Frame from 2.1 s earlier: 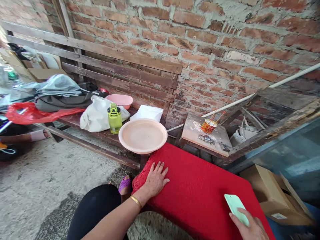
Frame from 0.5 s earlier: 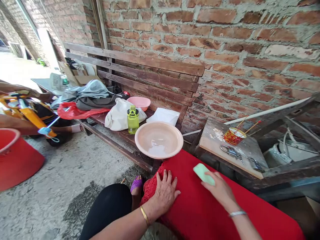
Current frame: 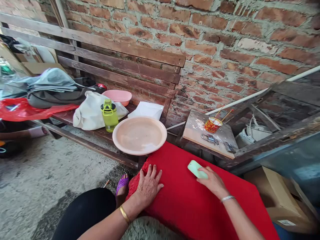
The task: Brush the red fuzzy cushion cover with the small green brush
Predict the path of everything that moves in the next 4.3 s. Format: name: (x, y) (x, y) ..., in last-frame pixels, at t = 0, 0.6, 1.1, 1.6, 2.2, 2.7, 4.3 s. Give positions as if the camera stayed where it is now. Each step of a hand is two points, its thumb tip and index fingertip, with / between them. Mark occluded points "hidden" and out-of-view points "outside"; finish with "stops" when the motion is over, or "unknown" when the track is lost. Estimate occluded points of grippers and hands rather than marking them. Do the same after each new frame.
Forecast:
small green brush: (198, 170) (199, 173) (185, 172) (265, 214) (163, 169) (259, 217) (209, 182)
left hand: (161, 184)/(161, 171) (161, 185)/(161, 176) (156, 186)/(159, 186) (157, 183)/(158, 184) (141, 173)/(141, 170) (145, 169)/(142, 169) (143, 175)/(140, 173)
right hand: (199, 179)/(197, 171) (200, 181)/(200, 174) (189, 185)/(186, 174) (271, 230)/(264, 216) (169, 181)/(165, 170) (273, 236)/(261, 220) (217, 193)/(212, 183)

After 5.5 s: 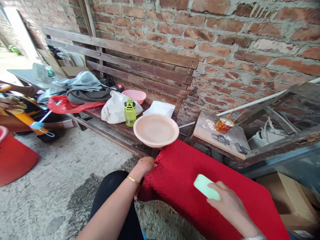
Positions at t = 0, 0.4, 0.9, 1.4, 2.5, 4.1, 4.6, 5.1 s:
small green brush: (206, 187) (186, 182) (177, 180) (167, 177) (215, 207) (162, 188) outside (203, 196)
left hand: (156, 165)/(153, 164) (155, 165)/(153, 165) (156, 165)/(153, 166) (155, 164)/(153, 165) (156, 164)/(154, 164) (159, 163)/(157, 162) (161, 163)/(160, 162) (155, 160)/(155, 159)
right hand: (213, 199)/(208, 188) (193, 196)/(187, 183) unknown

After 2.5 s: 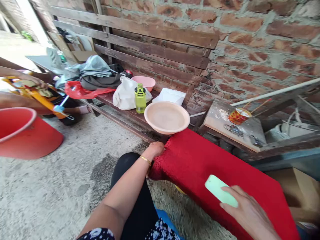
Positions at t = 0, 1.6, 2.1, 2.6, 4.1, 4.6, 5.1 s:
small green brush: (221, 191) (170, 170) outside (210, 181) (174, 147) (194, 154) (216, 162)
left hand: (165, 149)/(162, 150) (167, 149)/(165, 148) (169, 149)/(168, 148) (164, 145)/(163, 145) (161, 144)/(162, 144) (166, 147)/(165, 146) (165, 147)/(165, 147)
right hand: (214, 196)/(210, 184) (174, 179)/(171, 171) outside (213, 189)/(211, 181) (177, 152)/(176, 146) unknown

